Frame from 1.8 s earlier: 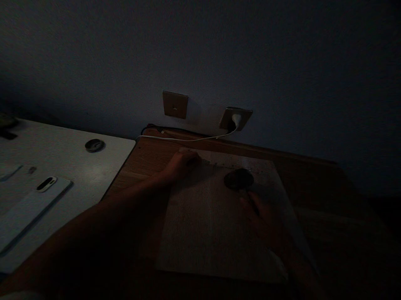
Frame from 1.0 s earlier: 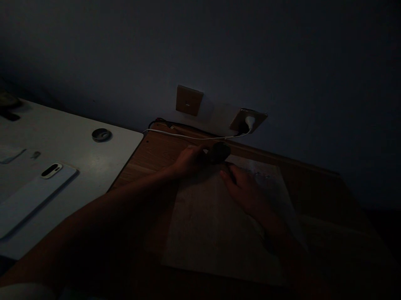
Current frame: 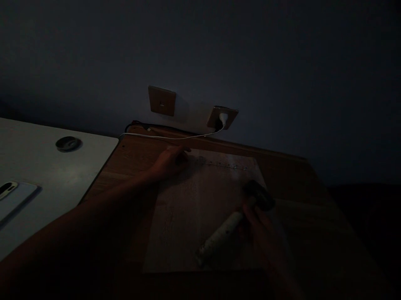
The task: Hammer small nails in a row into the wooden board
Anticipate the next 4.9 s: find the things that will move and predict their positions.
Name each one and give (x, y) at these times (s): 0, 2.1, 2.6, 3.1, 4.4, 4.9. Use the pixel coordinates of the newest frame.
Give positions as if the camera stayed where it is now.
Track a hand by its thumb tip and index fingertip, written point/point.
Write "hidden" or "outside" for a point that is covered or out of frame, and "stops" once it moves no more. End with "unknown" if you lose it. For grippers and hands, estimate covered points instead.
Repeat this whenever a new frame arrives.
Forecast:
wooden board: (210, 207) (210, 207) (218, 205) stops
left hand: (187, 164)/(190, 153) (207, 237)/(226, 229) (160, 212)/(170, 208) (192, 148)/(195, 149) (183, 160)/(187, 163) (184, 159)/(184, 162)

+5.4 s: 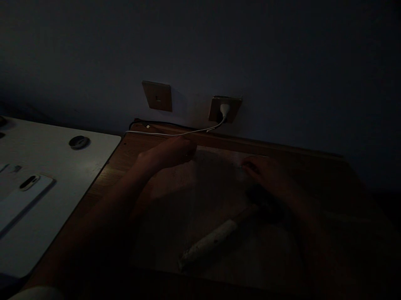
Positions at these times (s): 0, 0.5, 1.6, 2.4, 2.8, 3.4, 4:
left hand: (187, 155)/(189, 159) (192, 157)/(193, 162) (193, 157)/(194, 164) (194, 155)/(195, 163) (197, 156)/(200, 162) (198, 159)/(202, 166) (202, 159)/(206, 164)
right hand: (244, 166)/(239, 167) (244, 165)/(238, 166) (232, 164)/(226, 166) (231, 165)/(225, 168) (226, 161)/(218, 163) (225, 163)/(218, 164) (220, 161)/(210, 163)

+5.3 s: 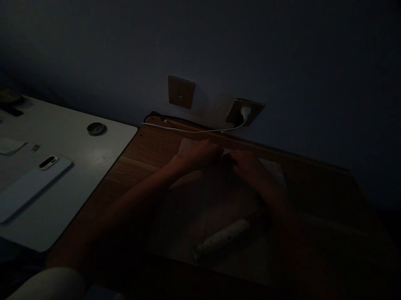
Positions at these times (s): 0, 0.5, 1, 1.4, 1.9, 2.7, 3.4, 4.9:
bunch of small nails: hidden hidden hidden hidden (234, 165) (236, 157) (233, 171) hidden
left hand: (215, 155)/(216, 160) (213, 157)/(217, 163) (215, 157)/(216, 160) (237, 162)/(237, 166) (237, 161)/(243, 165) (239, 150)/(237, 159) (232, 175)/(224, 180) (249, 168)/(239, 177)
right hand: (235, 164)/(222, 163) (233, 163)/(221, 161) (245, 158)/(237, 157) (250, 160)/(243, 158) (244, 165)/(235, 162) (250, 158)/(239, 156) (239, 173)/(236, 175) (267, 153)/(260, 151)

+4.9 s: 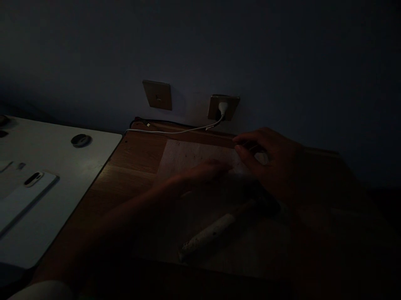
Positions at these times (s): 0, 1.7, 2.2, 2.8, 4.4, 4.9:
black-headed mallet with white handle: (233, 217) (233, 217) (233, 217) (233, 217) hidden (281, 212)
wooden board: (209, 202) (212, 204) (169, 204) (145, 202) (223, 218) (213, 216)
left hand: (230, 162)/(221, 172) (154, 200)/(155, 188) (103, 191)/(100, 189) (83, 179)/(84, 177) (221, 191)/(225, 184) (235, 208)/(239, 187)

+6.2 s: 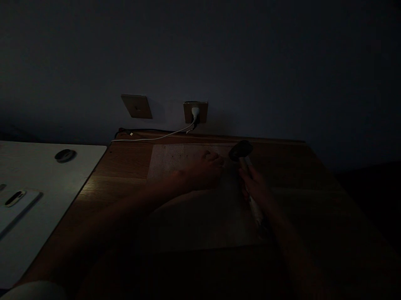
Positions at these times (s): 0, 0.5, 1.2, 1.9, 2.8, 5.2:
black-headed mallet with white handle: (248, 178) (249, 178) (251, 179) (251, 179) (250, 179) (244, 155)
left hand: (220, 178)/(219, 175) (220, 149)/(219, 149) (227, 154)/(231, 155) (227, 154)/(230, 154) (226, 155)/(230, 154) (279, 193)/(278, 192)

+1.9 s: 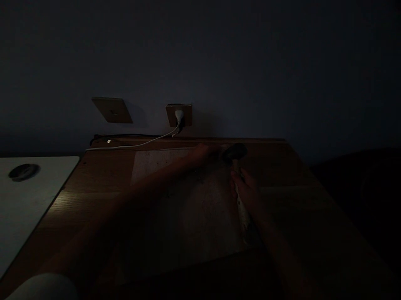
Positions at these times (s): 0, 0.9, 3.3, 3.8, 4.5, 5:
black-headed mallet with white handle: (239, 183) (238, 183) (231, 159) (237, 185) stops
left hand: (215, 157)/(218, 157) (214, 158)/(217, 157) (266, 202)/(265, 199) unknown

